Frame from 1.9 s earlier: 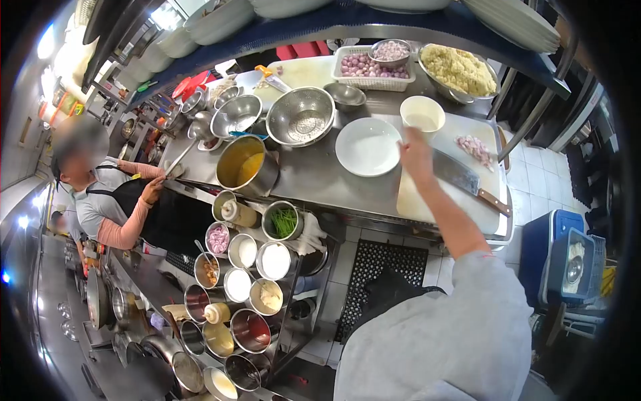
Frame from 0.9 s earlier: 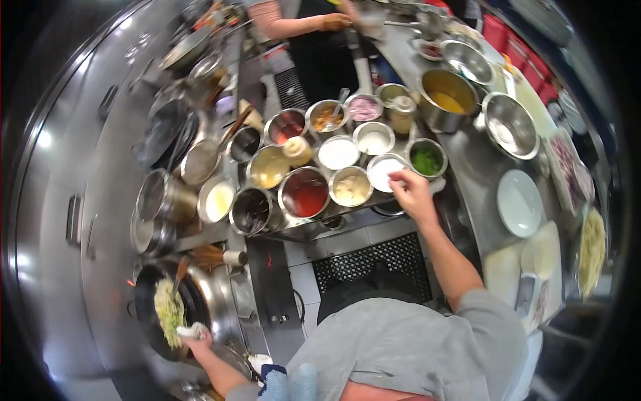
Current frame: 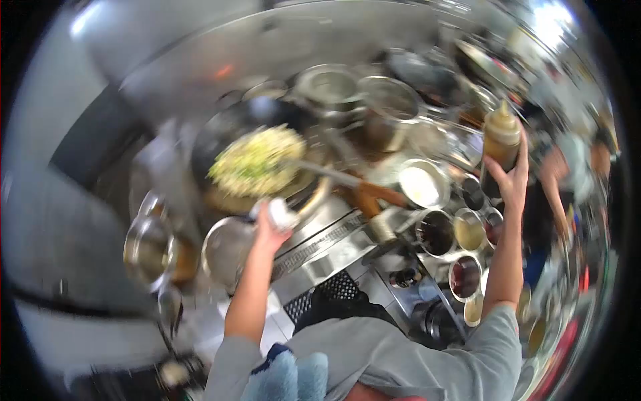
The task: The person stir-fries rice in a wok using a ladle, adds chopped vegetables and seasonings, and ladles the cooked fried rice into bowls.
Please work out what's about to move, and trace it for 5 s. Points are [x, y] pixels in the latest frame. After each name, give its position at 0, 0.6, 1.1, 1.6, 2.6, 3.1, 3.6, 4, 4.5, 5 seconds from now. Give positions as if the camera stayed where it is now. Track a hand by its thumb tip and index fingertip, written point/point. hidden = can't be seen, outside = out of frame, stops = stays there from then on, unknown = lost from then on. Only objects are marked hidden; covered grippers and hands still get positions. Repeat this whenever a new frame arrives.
squeeze bottle of dark sauce: [500, 148] [374, 129] [521, 241] [493, 253] hidden hidden hidden [494, 252] stops
black wok with fried rice: [258, 155] [257, 154] [284, 156] [281, 151] [246, 157] [251, 152] [259, 159] [271, 162] [276, 179] [255, 156]
long metal ladle with wooden handle: [335, 175] [335, 175] [335, 175] [335, 175] [310, 158] [318, 139] [353, 190] [339, 193] [338, 165] [329, 139]
white cloth: [279, 213] [278, 212] [274, 215] [275, 214] [277, 211] [277, 211] [291, 223] [283, 223] [308, 250] [280, 213]
left hand: [264, 202]/[279, 204] [264, 200]/[279, 205] [261, 199]/[282, 210] [265, 200]/[276, 207] [270, 201]/[281, 204] [270, 200]/[279, 203] [276, 213]/[280, 211] [271, 213]/[276, 213] [296, 239]/[301, 235] [270, 200]/[281, 205]
right hand: [488, 159]/[518, 124] [365, 139]/[369, 99] [513, 240]/[538, 234] [488, 261]/[506, 248] [334, 187]/[323, 160] [351, 168]/[340, 146] [403, 202]/[380, 185] [389, 219]/[371, 210] [394, 204]/[387, 211] [388, 125]/[365, 107]

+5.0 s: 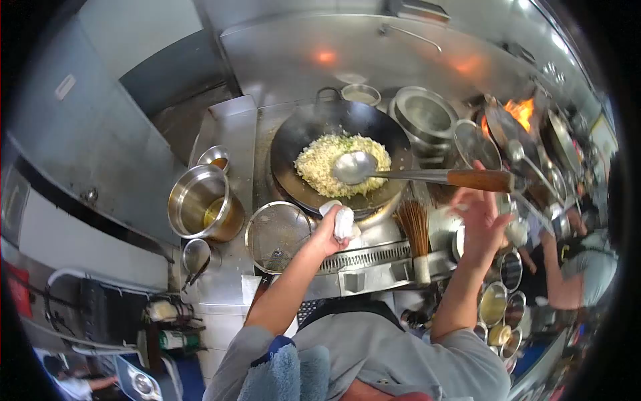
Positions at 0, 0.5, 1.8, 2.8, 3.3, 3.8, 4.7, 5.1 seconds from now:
black wok with fried rice: [340, 157] [336, 162] [334, 157] [347, 192] [334, 159] [327, 159] stops
long metal ladle with wooden handle: [421, 175] [351, 118] [361, 107] [396, 86] [374, 118] [347, 110] [359, 128] [385, 91]
white cloth: [343, 221] [345, 220] [345, 219] [358, 277] [334, 217] stops
left hand: [339, 205]/[346, 214] [341, 205]/[347, 211] [346, 208]/[350, 209] [352, 257]/[353, 251] [331, 202]/[336, 208] stops
right hand: [485, 197]/[470, 168] [349, 54]/[354, 67] [372, 56]/[379, 62] [418, 9]/[414, 20] [375, 56]/[383, 66] [357, 53]/[360, 57] [374, 80]/[385, 87] [400, 48]/[412, 58]

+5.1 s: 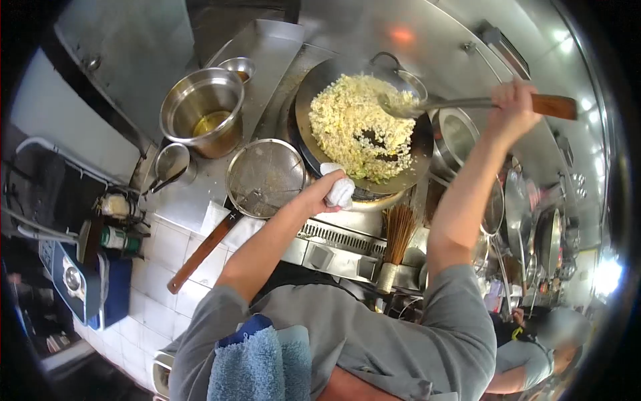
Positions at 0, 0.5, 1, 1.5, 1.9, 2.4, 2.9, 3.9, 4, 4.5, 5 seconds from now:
black wok with fried rice: [363, 124] [363, 160] [374, 144] [368, 130] [362, 128] [362, 127] [363, 126] [364, 127] [360, 147] [370, 154] [369, 132]
long metal ladle with wooden handle: [466, 103] [467, 108] [469, 177] [478, 112] [431, 121] [427, 118] [446, 136] [435, 130] [450, 106] [493, 177] [491, 117]
white cloth: [339, 189] [335, 258] [348, 201] [341, 187] [341, 191] [342, 190] [341, 189] [348, 195] [341, 238] [347, 229] [338, 186]
left hand: [345, 175]/[346, 183] [343, 234]/[345, 225] [349, 185]/[355, 192] [345, 169]/[346, 172] [346, 172]/[348, 181] [346, 173]/[348, 181] [347, 172]/[350, 182] [350, 187]/[353, 185] [345, 224]/[347, 218] [348, 214]/[353, 214] [340, 170]/[343, 172]
right hand: [503, 79]/[508, 95] [507, 70]/[507, 82] [494, 140]/[488, 151] [529, 77]/[523, 96] [464, 88]/[469, 105] [467, 59]/[472, 76] [483, 102]/[487, 113] [470, 94]/[473, 108] [488, 67]/[488, 77] [523, 133]/[522, 155] [540, 82]/[531, 91]

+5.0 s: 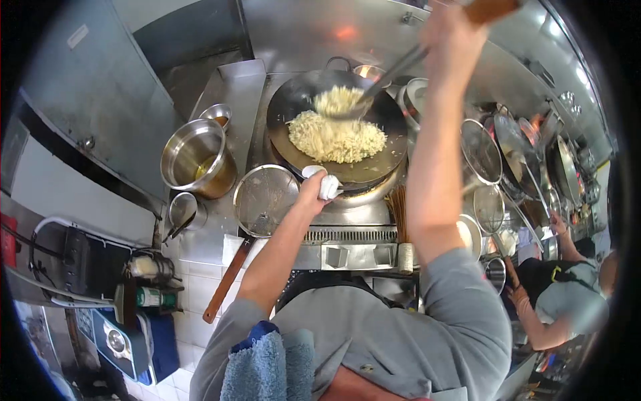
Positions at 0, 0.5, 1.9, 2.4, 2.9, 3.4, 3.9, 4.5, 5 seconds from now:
black wok with fried rice: [337, 129] [334, 126] [332, 124] [332, 125] [338, 153] [341, 144] [332, 126] stops
long metal ladle with wooden handle: [403, 65] [376, 75] [377, 96] [386, 105] [405, 73] [415, 45] [396, 106] [361, 87] [363, 89]
white cloth: [327, 185] [328, 188] [328, 188] [330, 187] [341, 244] [335, 221] [328, 188] stops
left hand: [323, 171]/[327, 172] [327, 171]/[333, 179] [327, 176]/[334, 184] [327, 171]/[331, 173] [342, 231]/[344, 226] [332, 211]/[336, 207] [326, 172]/[332, 180] stops
right hand: [429, 9]/[425, 22] [394, 28]/[401, 38] [390, 71]/[400, 77] [400, 55]/[408, 66] [416, 32]/[423, 43] outside [406, 56]/[417, 67] [365, 34]/[376, 48] [372, 52]/[386, 66]

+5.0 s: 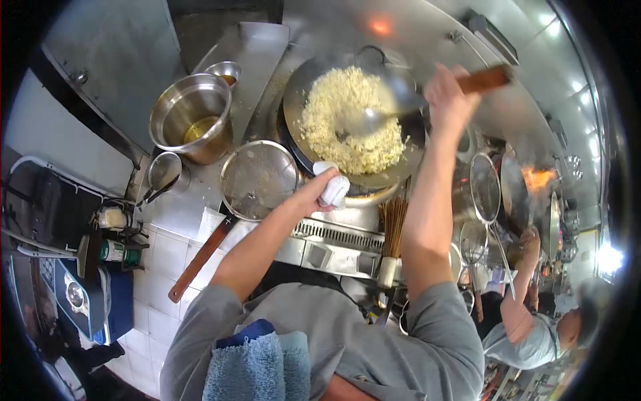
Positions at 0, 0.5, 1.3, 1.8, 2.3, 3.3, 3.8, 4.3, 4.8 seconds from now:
black wok with fried rice: [353, 120] [355, 118] [357, 118] [359, 118] [358, 116] [360, 127] [351, 151] [351, 124] [344, 123]
long metal ladle with wooden handle: [416, 101] [416, 90] [444, 135] [430, 92] [428, 85] [455, 143] [453, 108] [408, 104] [430, 91]
white cloth: [334, 188] [334, 188] [334, 188] [335, 189] [336, 189] [342, 198] [337, 239] [331, 184] [331, 185]
left hand: [339, 172]/[342, 184] [338, 172]/[341, 181] [339, 172]/[342, 181] [340, 177]/[342, 185] [342, 172]/[343, 182] [342, 186]/[347, 187] [337, 220]/[341, 217] [333, 166]/[338, 176] [332, 168]/[337, 179]
right hand: [440, 68]/[450, 89] [447, 52]/[451, 64] [470, 100]/[477, 123] [454, 58]/[458, 73] [445, 41]/[453, 57] [481, 95]/[473, 95] [490, 66]/[483, 75] [439, 60]/[438, 70] [475, 51]/[475, 57]

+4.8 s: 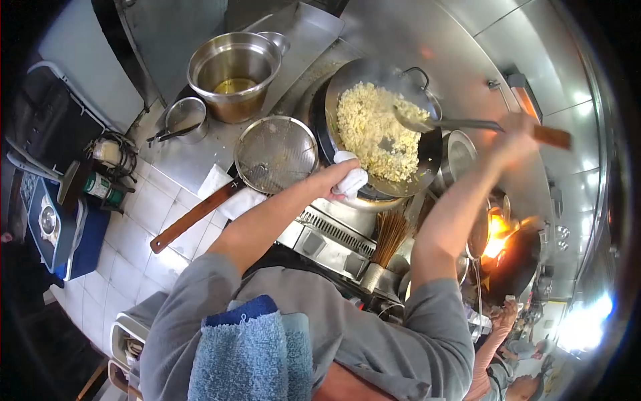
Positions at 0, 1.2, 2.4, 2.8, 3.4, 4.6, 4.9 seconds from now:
black wok with fried rice: [381, 126] [395, 128] [394, 133] [398, 131] [398, 143] [388, 125] [387, 124]
long metal ladle with wooden handle: [469, 124] [489, 130] [464, 148] [470, 127] [479, 175] [476, 156] [493, 128]
white cloth: [351, 178] [351, 179] [351, 181] [352, 181] [362, 198] [350, 178] [351, 180]
left hand: [357, 163]/[357, 175] [360, 167]/[358, 177] [360, 167]/[357, 176] [360, 166]/[358, 175] [366, 184]/[368, 186] [358, 165]/[358, 173] [357, 165]/[356, 173]
right hand: [517, 106]/[515, 111] [517, 114]/[519, 128] [497, 119]/[496, 128] [513, 108]/[508, 112] [515, 137]/[513, 152] [505, 124]/[508, 141] [530, 115]/[529, 128]

